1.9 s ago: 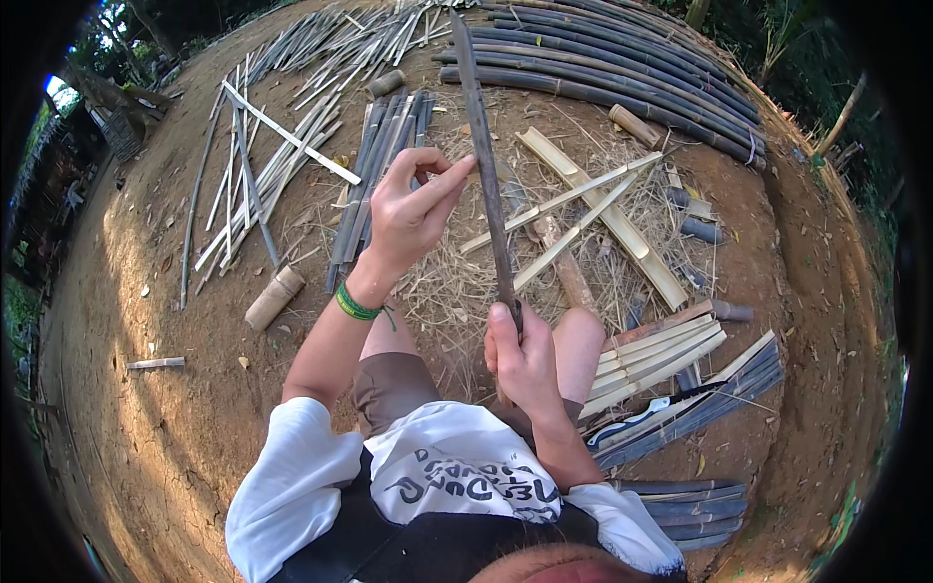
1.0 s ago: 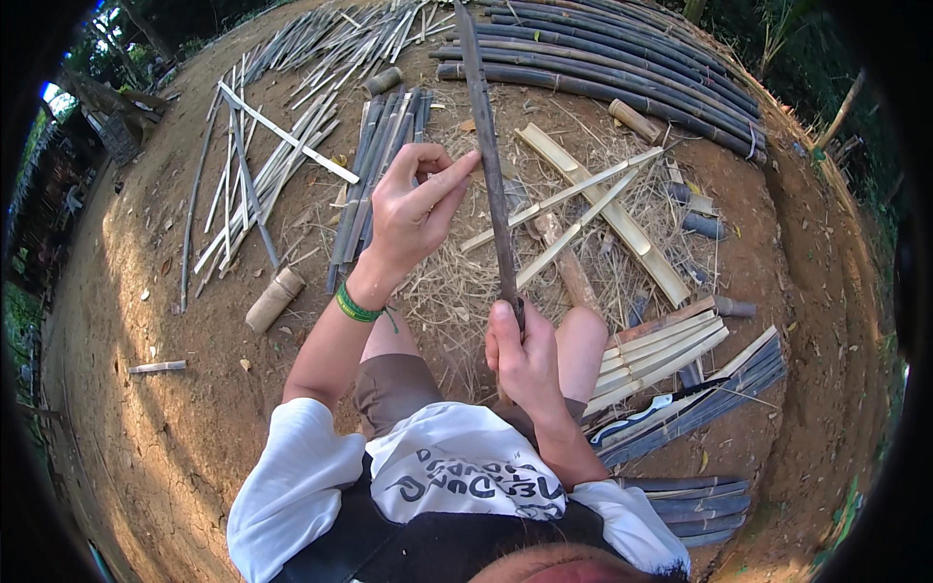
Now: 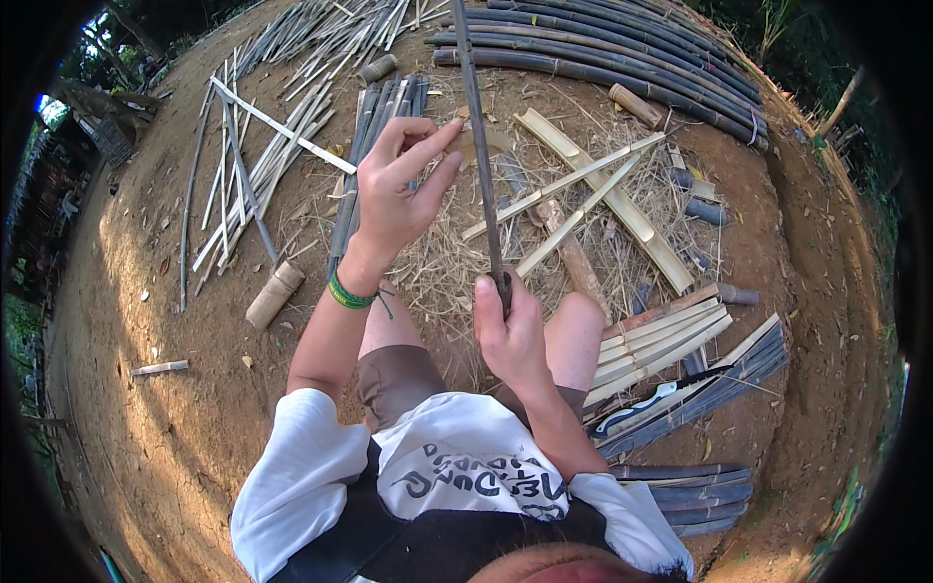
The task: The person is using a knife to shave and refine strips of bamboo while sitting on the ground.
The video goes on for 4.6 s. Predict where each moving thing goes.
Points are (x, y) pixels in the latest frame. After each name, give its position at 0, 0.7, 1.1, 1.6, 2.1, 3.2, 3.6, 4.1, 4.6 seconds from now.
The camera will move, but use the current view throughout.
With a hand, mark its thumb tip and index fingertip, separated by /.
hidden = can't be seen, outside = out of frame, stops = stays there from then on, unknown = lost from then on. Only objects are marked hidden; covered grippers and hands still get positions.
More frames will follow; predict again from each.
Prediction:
long machete with wooden handle: (484, 172) (488, 187) (479, 170) (507, 189) (463, 168) (345, 63) (330, 73) (447, 73) (456, 85)
thick wooden club: (571, 254) (571, 254) (571, 254) (571, 254) (571, 254) (570, 261) (628, 312) (799, 126) (582, 137)
pale split bamboo strip: (478, 141) (478, 141) (478, 141) (478, 141) (478, 103) (412, 69) (406, 70) (474, 66) (480, 61)
left hand: (454, 159)/(459, 123) (637, 83)/(704, 5) unknown
right hand: (478, 283)/(483, 300) (479, 278)/(483, 294) (482, 269)/(486, 289) (494, 257)/(498, 278) (459, 207)/(457, 233) (574, 279)/(579, 283) (628, 333)/(623, 339) (742, 198)/(788, 165) (569, 194)/(589, 153)

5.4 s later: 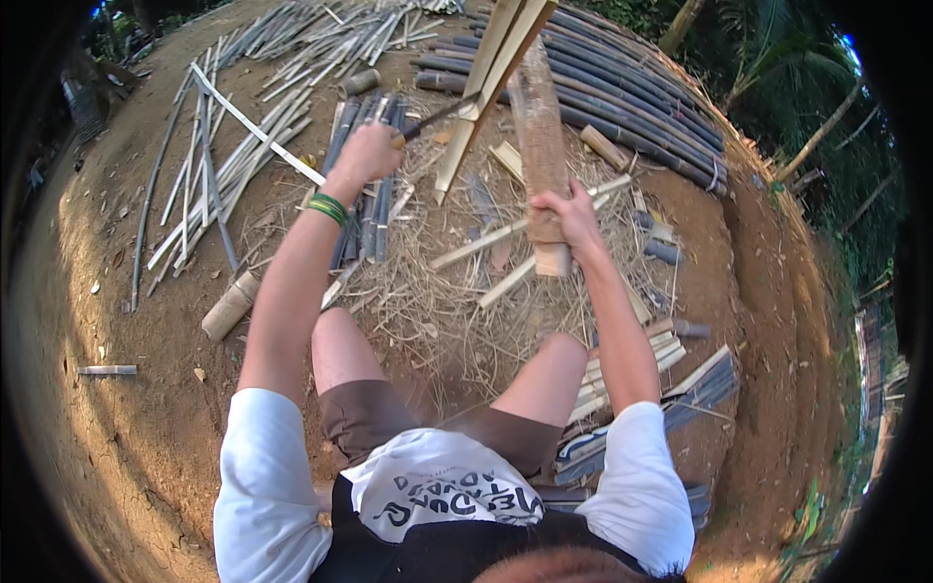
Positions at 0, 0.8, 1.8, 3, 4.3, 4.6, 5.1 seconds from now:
long machete with wooden handle: (442, 114) (441, 129) (421, 170) (412, 192) (446, 277) (447, 273) (461, 252)
thick wooden club: (539, 153) (540, 168) (503, 190) (475, 225) (553, 317) stops
pale split bamboo strip: (475, 87) (461, 83) (452, 119) (442, 132) (424, 123) (426, 165) (427, 152)
dark-backed split bamboo strip: (499, 76) (477, 83) (475, 107) (461, 124) (461, 107) (454, 159) (455, 155)
left hand: (401, 154)/(391, 147) (411, 165)/(399, 161) (386, 201)/(378, 196) (398, 222)/(390, 222) outside/(419, 9) outside/(432, 1) outside/(407, 4)
right hand: (540, 202)/(554, 176) (537, 213)/(544, 196) (506, 229)/(528, 202) (469, 260)/(494, 244) (437, 301)/(449, 302) (451, 310)/(455, 308) (476, 298)/(479, 291)

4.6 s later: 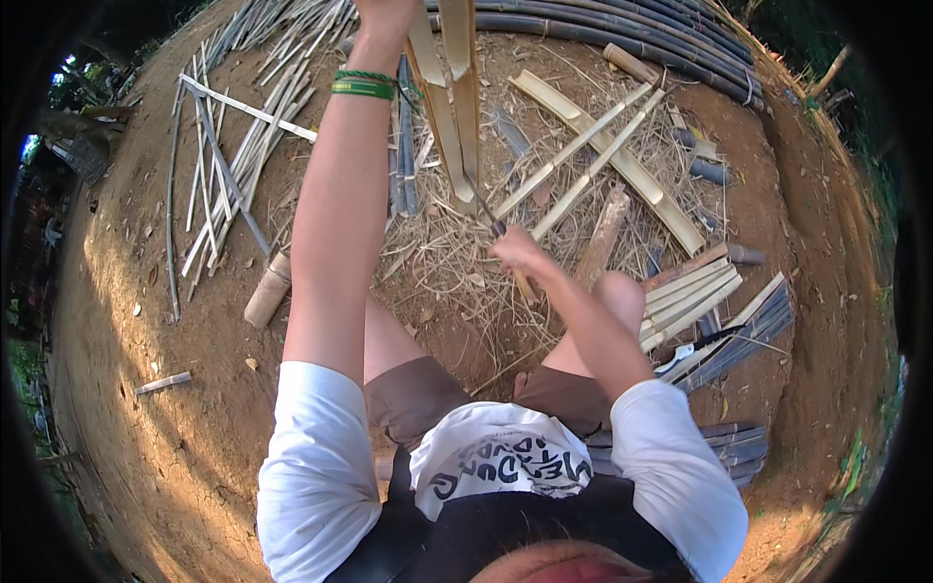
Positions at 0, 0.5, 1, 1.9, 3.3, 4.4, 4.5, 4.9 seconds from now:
long machete with wooden handle: (487, 213) (499, 188) (460, 180) (442, 163) (484, 168) (491, 212) (483, 211) (487, 228)
thick wooden club: (602, 240) (602, 240) (602, 240) (598, 238) (540, 190) (610, 251) stops
pale split bamboo strip: (437, 102) (435, 88) (464, 92) (437, 106) (529, 90) (480, 65) (480, 65) (467, 109)
dark-backed split bamboo strip: (464, 87) (464, 84) (494, 91) (442, 104) (547, 79) (506, 62) (506, 62) (492, 92)
left hand: outside outside (438, 86)/(387, 81) (411, 204)/(393, 203) (465, 192)/(447, 188) (451, 165)/(440, 168) (448, 141)/(434, 141) outside
right hand: (496, 253)/(501, 250) (522, 236)/(524, 228) (425, 227)/(440, 216) (600, 234)/(590, 238) (528, 203)/(552, 173) (482, 219)/(486, 231) (480, 221)/(487, 234) (479, 250)/(496, 260)

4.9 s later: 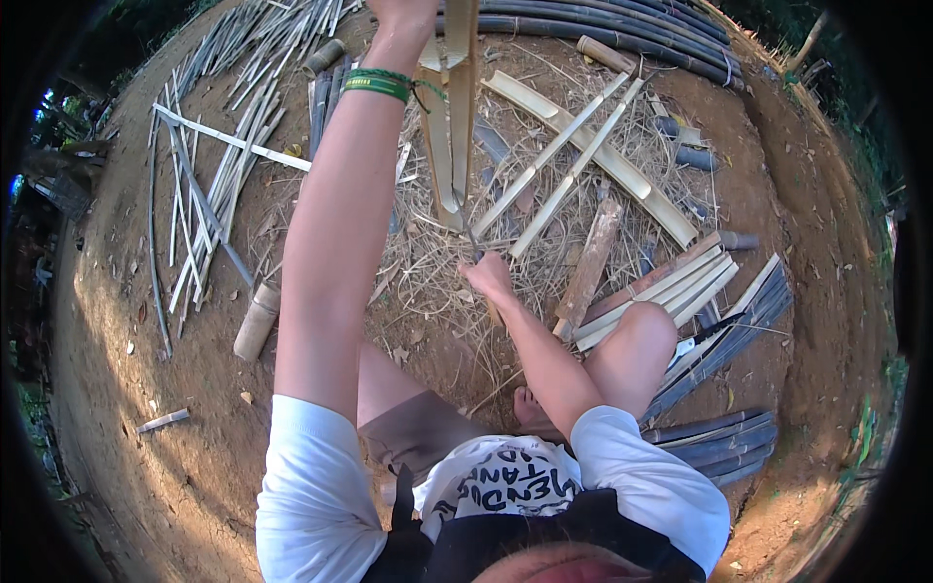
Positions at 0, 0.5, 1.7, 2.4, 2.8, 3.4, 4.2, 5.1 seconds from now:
long machete with wooden handle: (471, 243) (489, 227) (556, 202) (481, 229) (406, 275) (392, 291) (415, 329) (467, 275)
pale split bamboo strip: (436, 124) (430, 104) (334, 307) (297, 355) (326, 398) (366, 387) (396, 375) (419, 364)
dark-backed split bamboo strip: (462, 102) (451, 100) (598, 175) stops
left hand: outside outside (160, 373)/(209, 306) (195, 426)/(221, 361) (301, 445)/(307, 361) outside/(243, 523) outside/(281, 516) outside/(267, 498)
right hand: (465, 267)/(483, 276) (501, 268)/(505, 263) (543, 244)/(556, 259) (480, 280)/(489, 290) (447, 379)/(458, 379) (445, 368)/(463, 373) (448, 372)/(460, 374) (479, 320)/(492, 339)

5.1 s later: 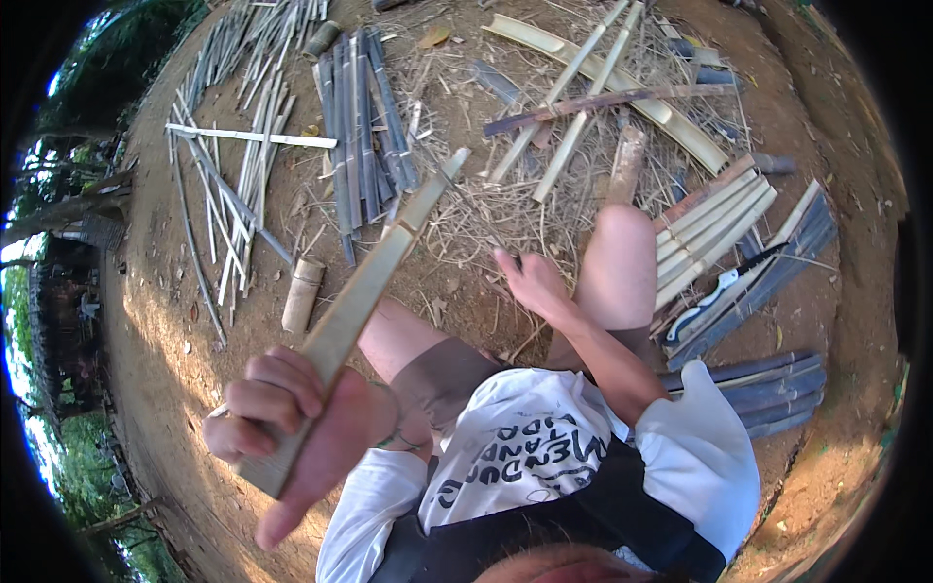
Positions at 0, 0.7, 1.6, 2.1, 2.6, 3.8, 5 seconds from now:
long machete with wooden handle: (474, 214) (381, 276) (469, 257) (348, 290) (470, 236) (480, 180) (378, 239)
pale split bamboo strip: (360, 296) (338, 299) (367, 304) (361, 292) (369, 294) (339, 247) (373, 245)
left hand: (272, 551)/(253, 434) (260, 556)/(250, 437) (289, 572)/(275, 461) (273, 569)/(271, 454) (282, 572)/(278, 462) (175, 508)/(196, 402) (275, 442)/(277, 440)
right hand: (491, 258)/(510, 276) (457, 302)/(475, 302) (489, 269)/(505, 289) (462, 294)/(482, 302) (479, 262)/(496, 284) (491, 201)/(502, 236) (467, 259)/(485, 279)

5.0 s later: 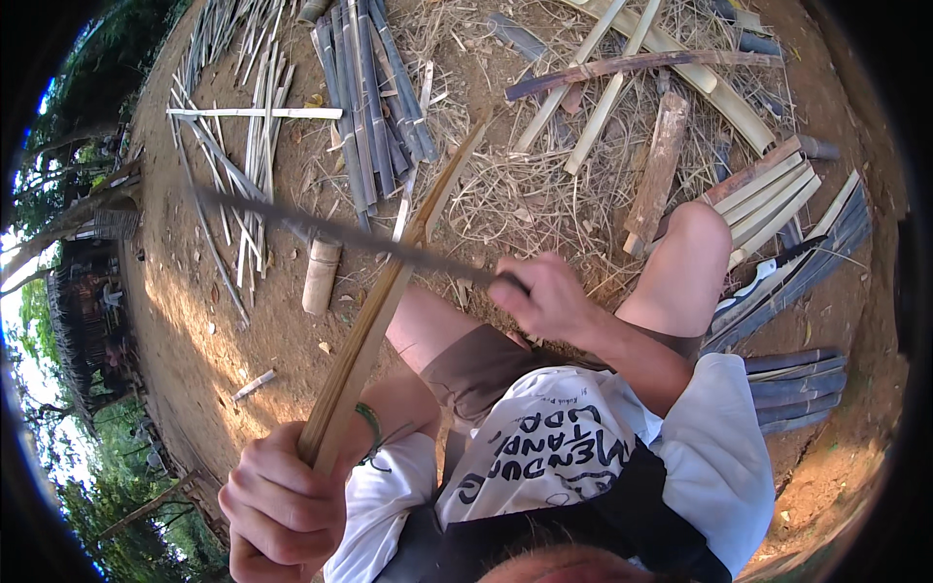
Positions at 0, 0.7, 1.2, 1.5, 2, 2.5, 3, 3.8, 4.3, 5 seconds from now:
long machete with wooden handle: (391, 248) (514, 158) (509, 147) (511, 141) (465, 162) (499, 159) (513, 142) (311, 253) (483, 191) (233, 411)
pale split bamboo strip: (376, 313) (381, 292) (359, 273) (340, 261) (304, 252) (297, 255) (298, 254) (288, 331) (277, 402) (351, 464)
left hand: (308, 567)/(307, 546) outside/(285, 544) outside/(241, 535) (189, 564)/(204, 507) (140, 503)/(166, 460) (130, 494)/(153, 446) (128, 493)/(150, 439) (218, 573)/(183, 475) (234, 582)/(197, 497) outside/(265, 521)
right hand: (495, 271)/(516, 286) (521, 183)/(545, 216) (525, 166)/(547, 196) (521, 154)/(542, 184) (494, 183)/(520, 206) (516, 172)/(535, 201) (527, 155)/(544, 186) (435, 302)/(456, 309) (523, 272)/(514, 308) (454, 462)/(454, 422)

